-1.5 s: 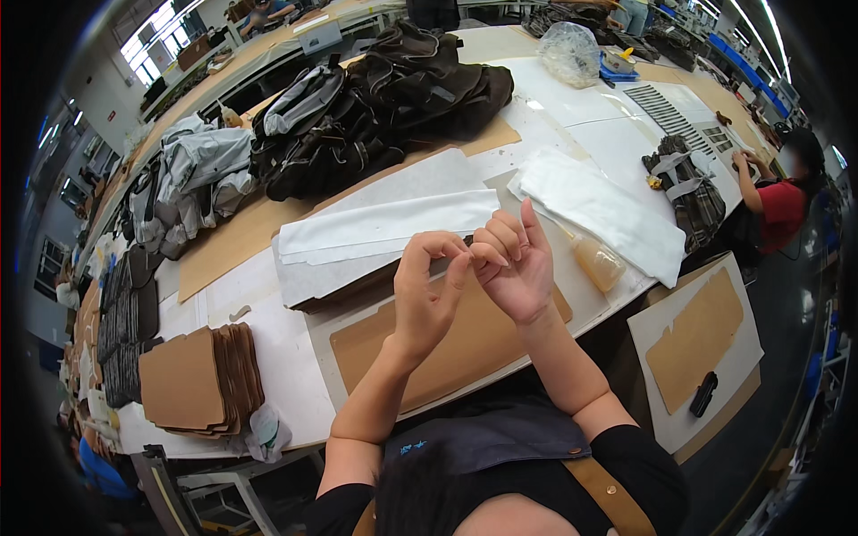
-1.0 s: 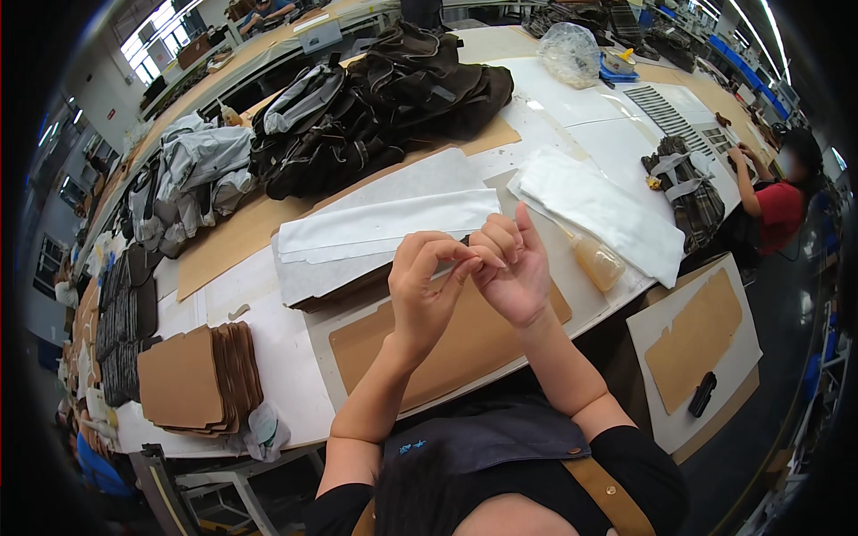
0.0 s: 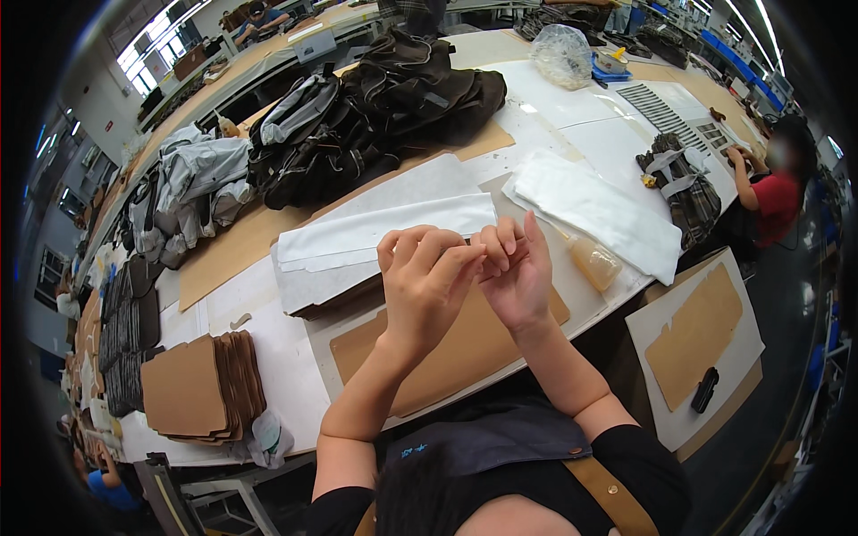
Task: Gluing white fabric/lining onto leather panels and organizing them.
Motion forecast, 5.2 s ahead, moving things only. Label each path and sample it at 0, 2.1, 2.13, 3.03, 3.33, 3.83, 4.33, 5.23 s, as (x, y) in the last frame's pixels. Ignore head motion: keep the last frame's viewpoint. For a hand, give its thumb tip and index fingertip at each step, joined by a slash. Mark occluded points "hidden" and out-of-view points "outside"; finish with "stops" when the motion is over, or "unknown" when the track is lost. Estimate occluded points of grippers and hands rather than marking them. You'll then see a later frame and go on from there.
white fabric lining sheet: (379, 228) (379, 228) (379, 228) (379, 228) (379, 228) (391, 229) (398, 223) (406, 226)
left hand: (474, 259)/(475, 253) (466, 249)/(464, 247) (466, 247)/(464, 244) (450, 237)/(440, 237) (403, 207)/(396, 209) (403, 219)/(396, 193) (411, 207)/(404, 199) (294, 237)/(293, 240)
right hand: (534, 210)/(517, 251) (529, 215)/(509, 251) (529, 215)/(509, 251) (524, 217)/(508, 242) (524, 217)/(512, 242) (575, 235)/(553, 249) (480, 198)/(491, 173) (531, 191)/(526, 189)

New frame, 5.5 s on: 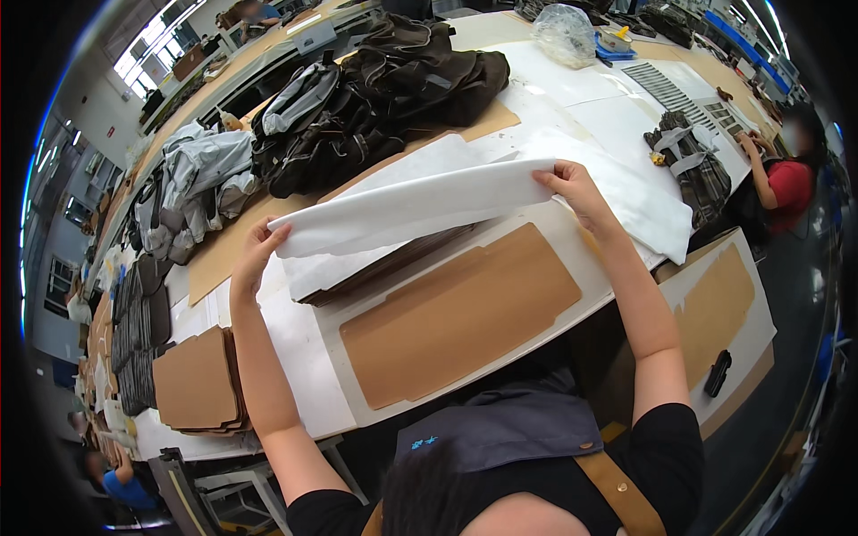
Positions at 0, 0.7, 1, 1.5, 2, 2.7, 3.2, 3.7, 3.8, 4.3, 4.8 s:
white fabric lining sheet: (413, 208) (425, 242) (455, 299) (465, 328) (458, 314) (448, 311) (455, 335) (459, 345) stops
left hand: (290, 224)/(292, 227) (299, 276)/(301, 260) (340, 347)/(337, 336) (359, 378)/(356, 376) (347, 356)/(344, 348) (348, 349)/(348, 344) (363, 377)/(363, 381) (373, 386)/(365, 392) stops
right hand: (535, 173)/(529, 172) (549, 195)/(541, 190) (566, 244)/(558, 238) (575, 269)/(573, 268) (586, 246)/(581, 236) (586, 241)/(580, 233) (579, 260)/(575, 255) (577, 269)/(571, 262) stops

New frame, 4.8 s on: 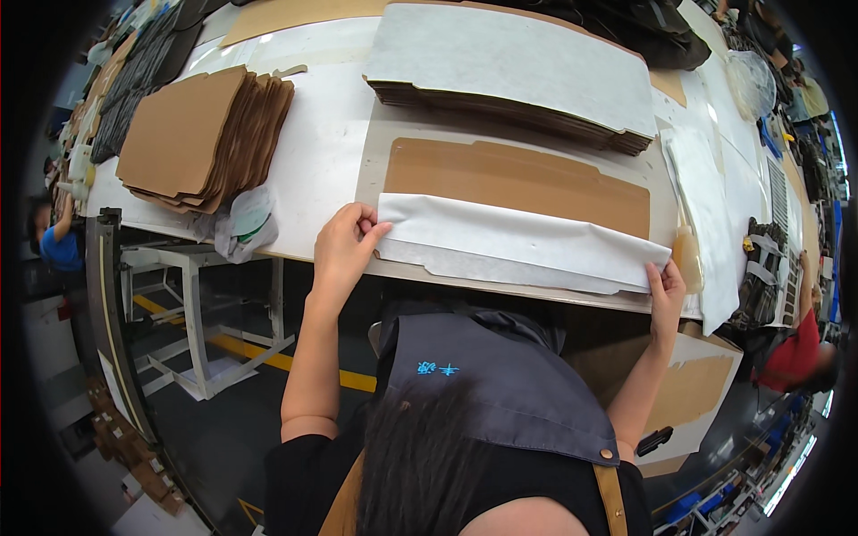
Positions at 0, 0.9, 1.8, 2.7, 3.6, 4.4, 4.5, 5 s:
white fabric lining sheet: (523, 245) (523, 252) (529, 246) (544, 243) (544, 243) (536, 239) stops
left hand: (386, 227)/(373, 225) (380, 228)/(368, 205) (557, 322)/(596, 283) (568, 325)/(606, 281) (570, 322)/(608, 279) unknown
right hand: (652, 264)/(649, 255) (643, 264)/(642, 261) (635, 266)/(639, 269) (632, 261)/(642, 263) (608, 305)/(636, 283) (604, 283)/(650, 259) (604, 283)/(651, 260) (583, 302)/(625, 270)

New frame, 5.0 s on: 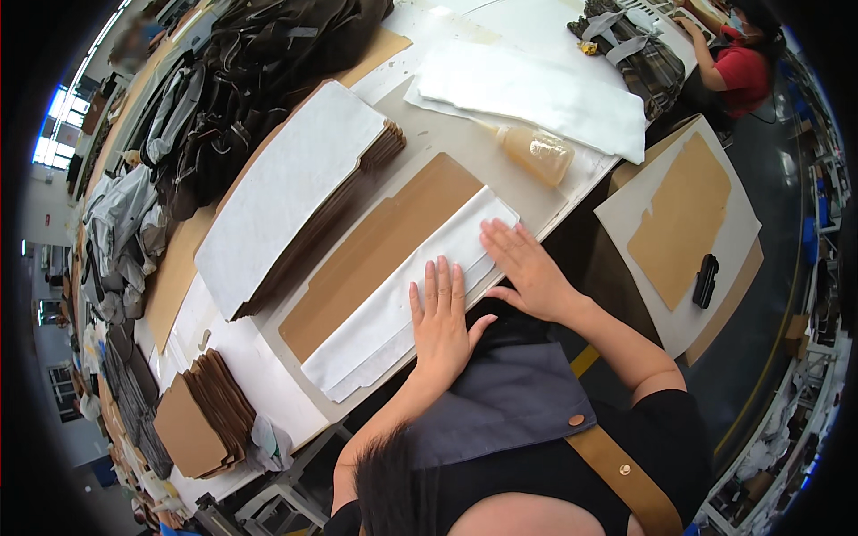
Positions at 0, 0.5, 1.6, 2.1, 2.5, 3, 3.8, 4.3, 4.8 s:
white fabric lining sheet: (405, 297) (410, 299) (401, 308) (389, 295) (392, 296) (391, 296) (400, 282) (399, 271) (401, 272)
left hand: (491, 316)/(454, 266) (459, 368)/(424, 322) (345, 362)/(332, 347) (306, 324)/(299, 325) (303, 320)/(296, 326) (303, 318)/(294, 324) (398, 307)/(372, 267) (396, 307)/(372, 265) (402, 302)/(376, 258)
right hand: (490, 289)/(489, 232) (473, 338)/(450, 300) (451, 225)/(439, 226) (421, 198)/(427, 191) (416, 198)/(428, 191) (414, 197)/(423, 191) (446, 174)/(436, 158) (437, 215)/(415, 180) (438, 228)/(438, 167)

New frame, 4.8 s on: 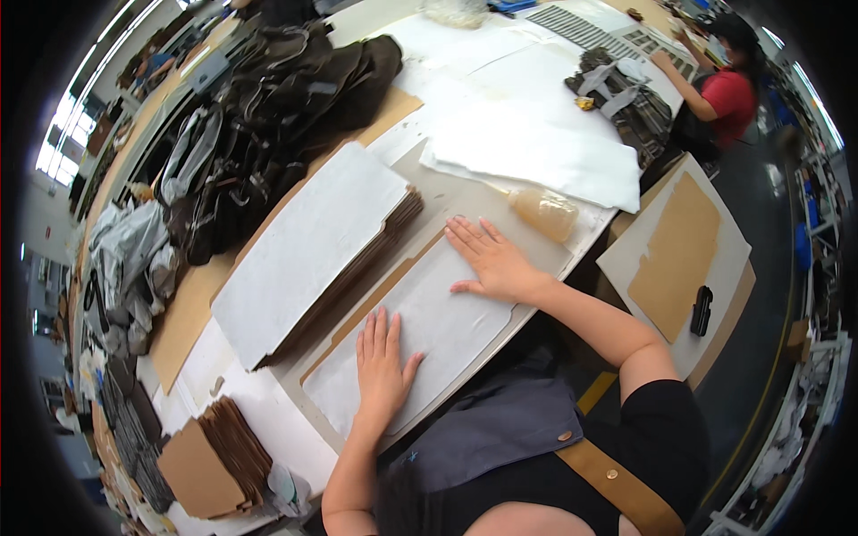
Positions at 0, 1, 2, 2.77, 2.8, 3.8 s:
left hand: (422, 356)/(398, 316) (414, 359)/(374, 328) (395, 348)/(356, 321) (373, 416)/(323, 405) (368, 418)/(319, 409) (312, 397)/(284, 389)
right hand: (455, 287)/(454, 229) (462, 302)/(457, 248) (415, 331)/(396, 282) (489, 292)/(495, 232) (490, 291)/(499, 230) (453, 232)/(450, 219)

